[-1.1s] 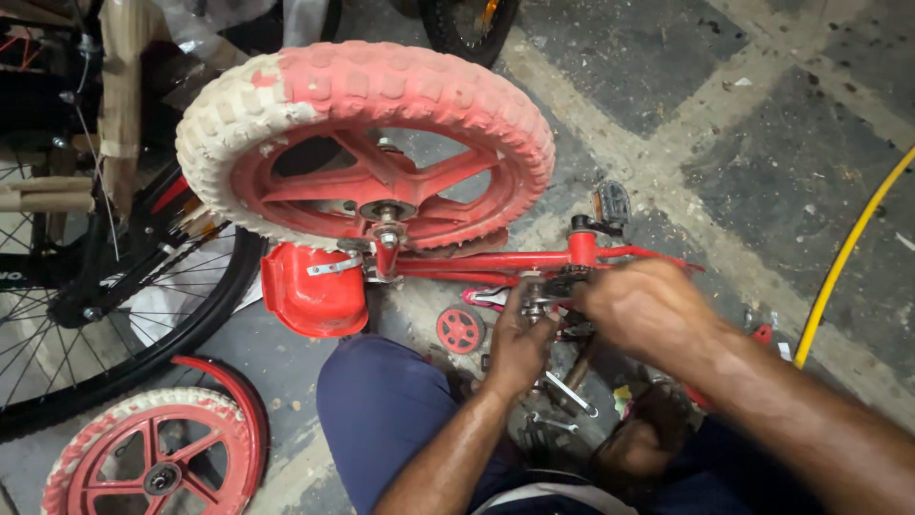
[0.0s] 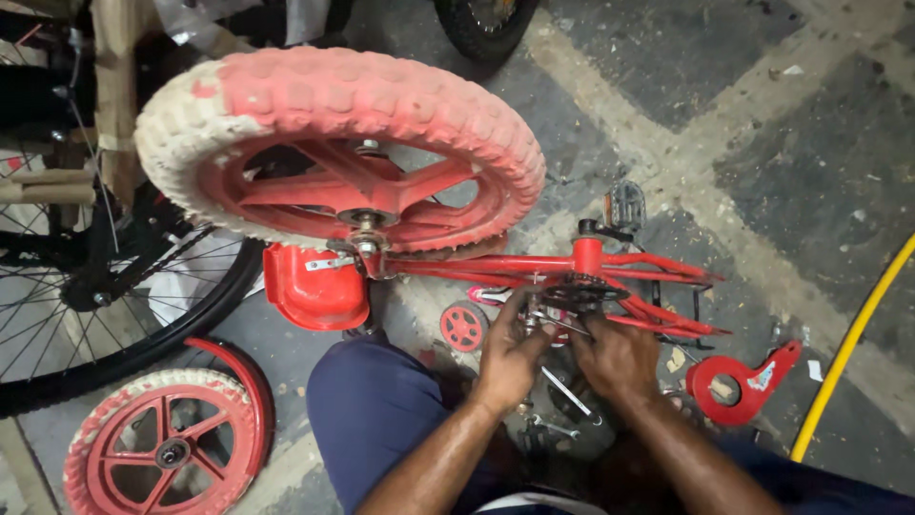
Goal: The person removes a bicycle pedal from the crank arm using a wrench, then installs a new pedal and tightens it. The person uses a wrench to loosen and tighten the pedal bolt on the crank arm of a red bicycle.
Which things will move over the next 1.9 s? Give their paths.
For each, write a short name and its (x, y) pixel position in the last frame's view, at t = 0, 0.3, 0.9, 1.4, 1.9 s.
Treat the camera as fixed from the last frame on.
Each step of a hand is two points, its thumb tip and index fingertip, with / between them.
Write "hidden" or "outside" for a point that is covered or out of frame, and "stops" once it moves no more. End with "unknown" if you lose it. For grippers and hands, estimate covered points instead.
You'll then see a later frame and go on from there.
small steel wrench: (563, 325) (549, 326) (568, 327) (545, 321) (538, 305)
bicycle pedal with metal spindle: (530, 338) (528, 336) (525, 349) (522, 342) (518, 323)
left hand: (550, 329)/(540, 287) (548, 327)/(538, 282) (553, 331)/(538, 272) (540, 336)/(531, 285) (539, 320)/(525, 273)
right hand: (573, 330)/(585, 323) (548, 323)/(539, 309) (597, 346)/(599, 337) (565, 333)/(566, 317) (545, 320)/(543, 307)

